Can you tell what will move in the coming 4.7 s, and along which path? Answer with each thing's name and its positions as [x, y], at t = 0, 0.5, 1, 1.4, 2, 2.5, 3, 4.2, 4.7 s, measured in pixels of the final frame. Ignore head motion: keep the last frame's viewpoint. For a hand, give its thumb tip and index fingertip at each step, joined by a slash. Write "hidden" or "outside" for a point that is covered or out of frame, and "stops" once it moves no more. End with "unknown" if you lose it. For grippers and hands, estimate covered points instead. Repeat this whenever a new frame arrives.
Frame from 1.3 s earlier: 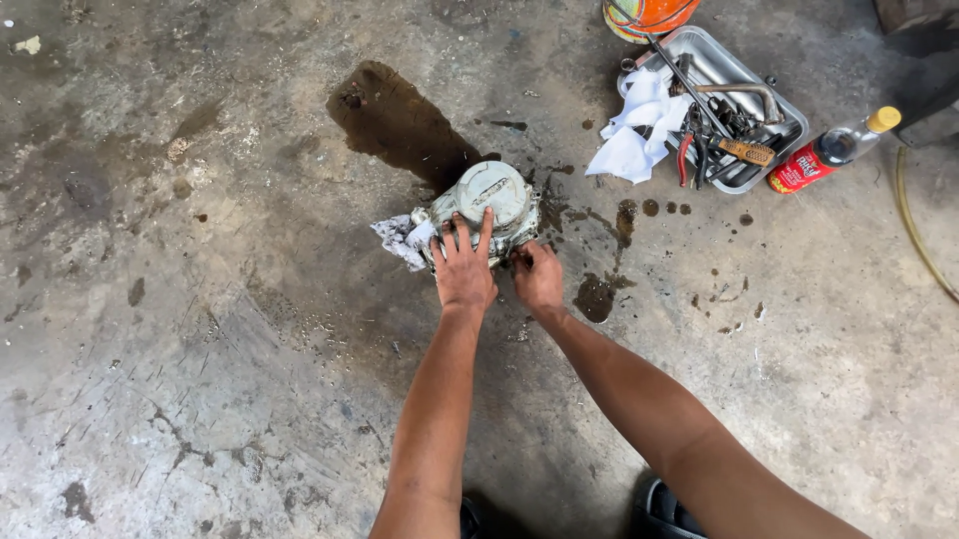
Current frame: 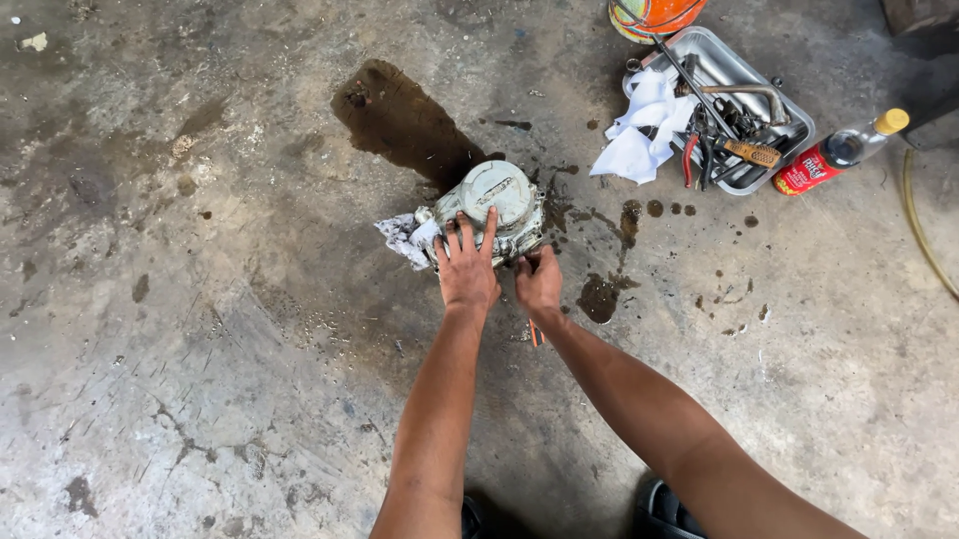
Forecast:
silver motorcycle engine casing: [491, 211] [491, 211] [493, 212] [492, 212] [492, 214] [492, 214] [491, 213] [499, 238] [501, 243]
orange-handled hand tool: [533, 322] [531, 321] [518, 320] [515, 320] [513, 307] [520, 305] [546, 328] [547, 261] [545, 260]
left hand: [491, 282]/[490, 211] [491, 281]/[492, 210] [485, 266]/[494, 211] [481, 258]/[493, 210] [477, 263]/[495, 211] [481, 265]/[497, 210] [485, 276]/[488, 208] [528, 265]/[454, 235] [532, 267]/[458, 244]
right hand: [519, 260]/[526, 261] [511, 260]/[519, 261] [510, 259]/[518, 263] [510, 262]/[519, 263] [516, 258]/[521, 264] [514, 256]/[523, 259] [540, 260]/[543, 264] [550, 270]/[547, 254] [538, 273]/[532, 260]

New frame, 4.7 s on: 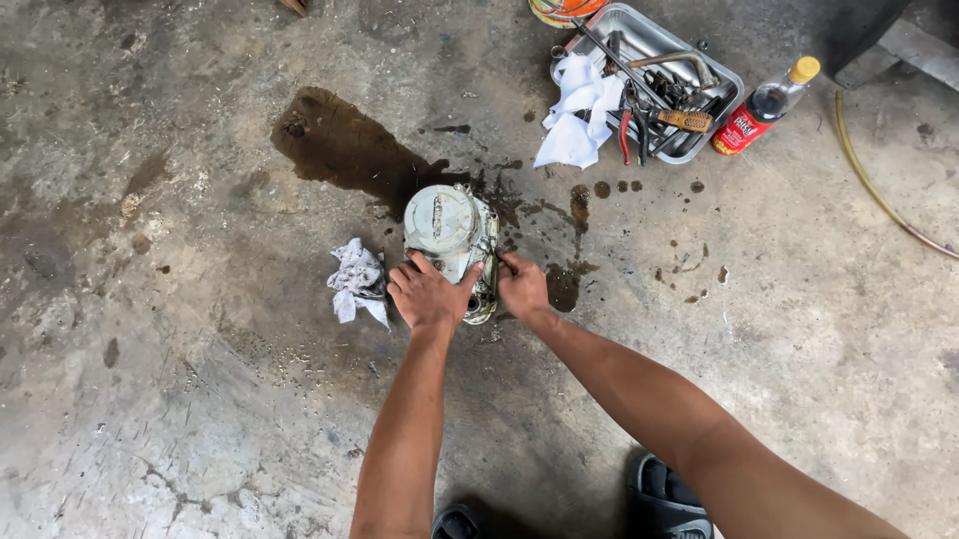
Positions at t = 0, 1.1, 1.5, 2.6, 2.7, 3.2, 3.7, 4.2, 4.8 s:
orange-handled hand tool: [501, 258] [486, 257] [484, 257] [505, 307] [508, 314] [512, 301] [524, 300] [504, 293] [506, 317]
left hand: [485, 268]/[410, 256] [464, 262]/[394, 241] [464, 263]/[393, 242] [463, 259]/[395, 242] [463, 258]/[394, 240] [477, 267]/[392, 239] [468, 267]/[388, 238] [459, 265]/[385, 235] [433, 285]/[385, 232]
right hand: [496, 271]/[489, 259] [483, 270]/[478, 261] [483, 270]/[477, 262] [486, 263]/[480, 256] [485, 268]/[480, 257] [503, 262]/[499, 256] [502, 258]/[501, 264] [483, 253]/[480, 265] [473, 259]/[482, 278]

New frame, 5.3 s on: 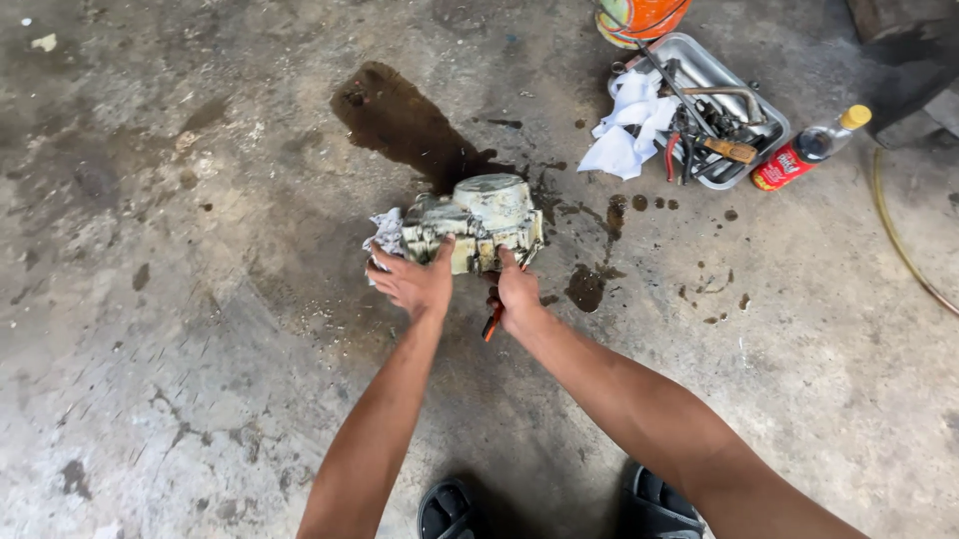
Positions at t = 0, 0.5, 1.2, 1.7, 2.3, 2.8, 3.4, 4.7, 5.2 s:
orange-handled hand tool: [498, 311] [517, 365] hidden hidden hidden [574, 278] [569, 278] [577, 268] [573, 264]
left hand: [456, 243]/[376, 243] [475, 233]/[449, 241] [472, 213]/[400, 217] [467, 223]/[437, 207] stops
right hand: [501, 250]/[500, 271] [484, 292]/[491, 320] [521, 257]/[509, 242] [511, 251]/[499, 246] [509, 255]/[505, 258] [504, 255]/[503, 257] [501, 242]/[499, 241] stops

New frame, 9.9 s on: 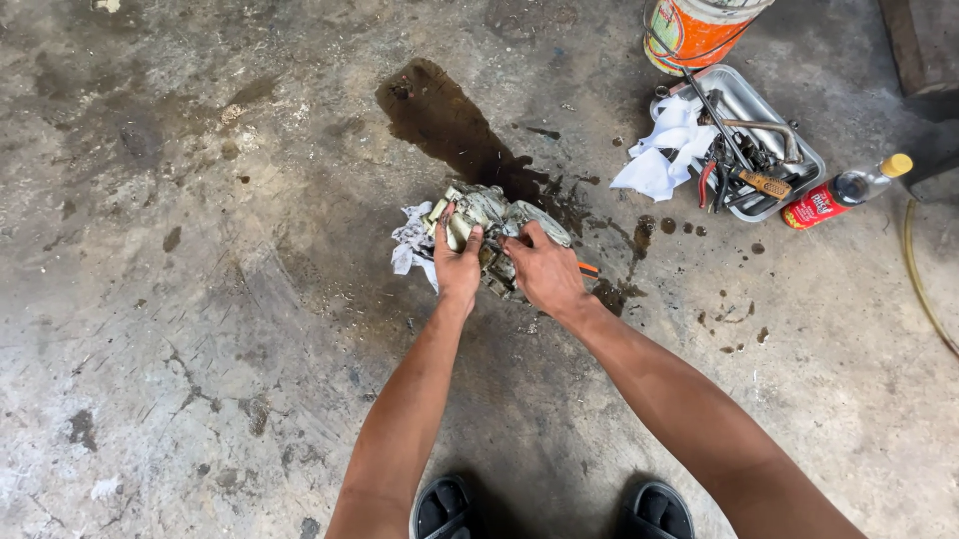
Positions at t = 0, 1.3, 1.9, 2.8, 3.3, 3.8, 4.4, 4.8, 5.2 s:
orange-handled hand tool: [584, 268] [588, 294] [596, 283] [507, 259] hidden hidden [588, 294] [595, 277] hidden
right hand: [511, 250]/[508, 250] [515, 259]/[513, 254] [527, 249]/[522, 245] [513, 281]/[505, 267] [513, 271]/[502, 257] [515, 252]/[505, 235] [516, 256]/[515, 246] [532, 250]/[525, 242] [529, 257]/[527, 245]

